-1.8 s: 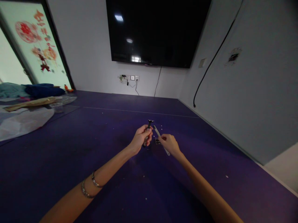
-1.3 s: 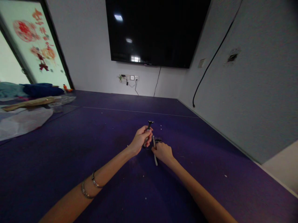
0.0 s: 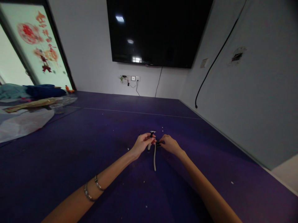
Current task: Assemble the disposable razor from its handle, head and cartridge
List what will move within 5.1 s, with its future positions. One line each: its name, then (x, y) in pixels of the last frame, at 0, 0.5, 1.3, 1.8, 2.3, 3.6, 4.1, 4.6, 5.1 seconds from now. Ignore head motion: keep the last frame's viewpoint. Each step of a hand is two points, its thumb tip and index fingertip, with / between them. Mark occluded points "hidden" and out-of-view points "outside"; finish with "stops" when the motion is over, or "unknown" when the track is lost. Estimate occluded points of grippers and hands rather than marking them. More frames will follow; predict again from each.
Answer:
black and grey razor handle: (150, 141) (150, 141) (152, 144) (153, 145) (153, 145) (152, 147) (148, 138) (149, 138) (151, 151)
razor cartridge with green strip: (159, 142) (160, 138) (158, 132) (156, 132) (155, 133) (154, 133) (147, 125) (149, 123) (150, 140)
left hand: (154, 138)/(156, 137) (154, 139)/(155, 137) (156, 140)/(156, 138) (159, 147)/(153, 144) (158, 146)/(152, 144) (159, 143)/(151, 144) (151, 131)/(153, 133) (151, 130)/(154, 135) (137, 122)/(136, 132)
right hand: (161, 143)/(159, 143) (162, 139)/(159, 139) (162, 135)/(159, 133) (160, 135)/(157, 134) (159, 136)/(156, 134) (159, 134)/(161, 132) (158, 136)/(158, 137) (150, 141)/(152, 148) (152, 151)/(155, 158)

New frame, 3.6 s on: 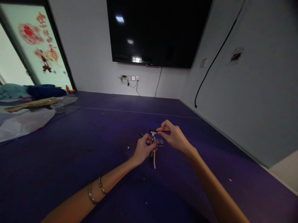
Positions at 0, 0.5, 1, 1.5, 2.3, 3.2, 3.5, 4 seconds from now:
black and grey razor handle: (152, 145) (148, 136) (149, 136) (150, 149) stops
razor cartridge with green strip: (154, 131) (147, 124) (149, 122) (150, 139) (150, 138) (150, 138) (150, 138) hidden
small black razor cartridge: (141, 135) (141, 135) (141, 135) (141, 135) (141, 135) (142, 135) (144, 131) (151, 134)
left hand: (159, 142)/(151, 142) (150, 130)/(153, 131) (151, 129)/(153, 134) (138, 121)/(137, 131) (137, 128)/(135, 132) (144, 136)/(142, 134) (146, 133)/(146, 129) (154, 141)/(154, 131)
right hand: (159, 133)/(161, 130) (157, 134)/(157, 136) (150, 139)/(152, 146) (151, 150)/(154, 157) (155, 143)/(157, 149) (169, 143)/(168, 145) (167, 140)/(164, 139) (157, 141)/(152, 135)

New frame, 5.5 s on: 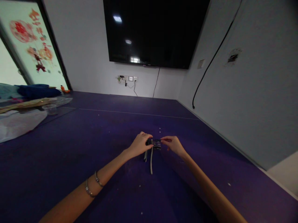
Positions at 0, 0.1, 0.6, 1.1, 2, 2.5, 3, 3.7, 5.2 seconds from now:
black and grey razor handle: (146, 154) (146, 154) (146, 154) (146, 154) (146, 154) (146, 154) (146, 150) (150, 144) (193, 153)
razor cartridge with green strip: hidden hidden hidden hidden hidden hidden (147, 141) (152, 133) hidden
small black razor cartridge: (150, 142) (153, 143) (156, 144) (157, 145) (157, 145) hidden hidden hidden hidden
left hand: (152, 146)/(154, 138) (155, 148)/(156, 139) (157, 148)/(159, 140) (158, 149)/(159, 142) (158, 150)/(159, 143) (152, 139)/(151, 138) (150, 153)/(144, 155) (151, 149)/(148, 149) (153, 155)/(150, 157)
right hand: (162, 141)/(160, 140) (163, 142)/(161, 141) (162, 144)/(159, 143) (162, 144)/(158, 144) (161, 145)/(157, 146) (164, 141)/(161, 141) (164, 139)/(160, 136) (156, 143)/(156, 139) (185, 147)/(183, 144)

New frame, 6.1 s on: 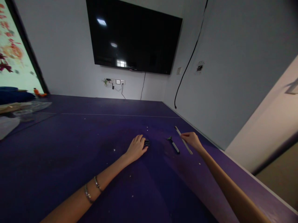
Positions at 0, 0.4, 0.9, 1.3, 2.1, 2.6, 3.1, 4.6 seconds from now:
long slim white handle: (171, 148) (183, 148) (180, 146) stops
clear tray of razor cartridges: (147, 143) (147, 143) (146, 142) (145, 141) (172, 147) (185, 144) (185, 145) (183, 144)
left hand: (148, 147)/(146, 141) (143, 148)/(142, 138) (144, 145)/(145, 138) (145, 145)/(145, 137) (162, 154)/(163, 142) (154, 146)/(153, 139) unknown

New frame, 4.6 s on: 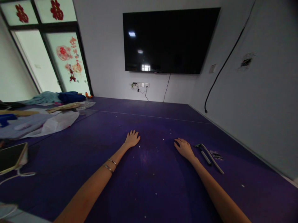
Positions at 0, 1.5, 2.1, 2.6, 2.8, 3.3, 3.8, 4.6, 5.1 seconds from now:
black and grey razor handle: (204, 155) (204, 156) (203, 152) (179, 140) (173, 140) (165, 146) (152, 144) stops
long slim white handle: (212, 159) (212, 159) (212, 159) (212, 159) (212, 159) (212, 159) (212, 157) (211, 157) (180, 150)
razor cartridge with green strip: (197, 146) (197, 145) (196, 144) (173, 132) (168, 134) (163, 135) (153, 136) stops
right hand: (175, 143)/(175, 140) (206, 154)/(206, 155) (206, 156)/(206, 157) (184, 146)/(183, 147) (178, 146)/(177, 147) (176, 147)/(175, 146) (213, 158)/(211, 159) (208, 158)/(213, 163) (179, 150)/(181, 154)

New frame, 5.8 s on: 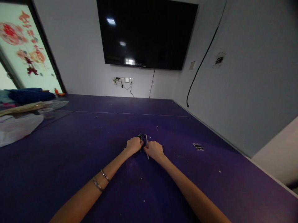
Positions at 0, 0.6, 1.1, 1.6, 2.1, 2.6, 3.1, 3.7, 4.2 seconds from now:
clear tray of razor cartridges: (198, 147) (198, 147) (198, 147) (200, 146) (176, 141) (153, 141) stops
left hand: (143, 141)/(140, 144) (138, 139)/(137, 142) (128, 134)/(127, 135) (130, 135)/(128, 136) stops
right hand: (146, 146)/(149, 148) (150, 142)/(153, 146) (192, 145)/(191, 138) (196, 148)/(195, 141) (172, 144)/(174, 137) (149, 145)/(151, 137) (150, 145)/(151, 138) (151, 146)/(152, 139) (159, 137)/(159, 134)

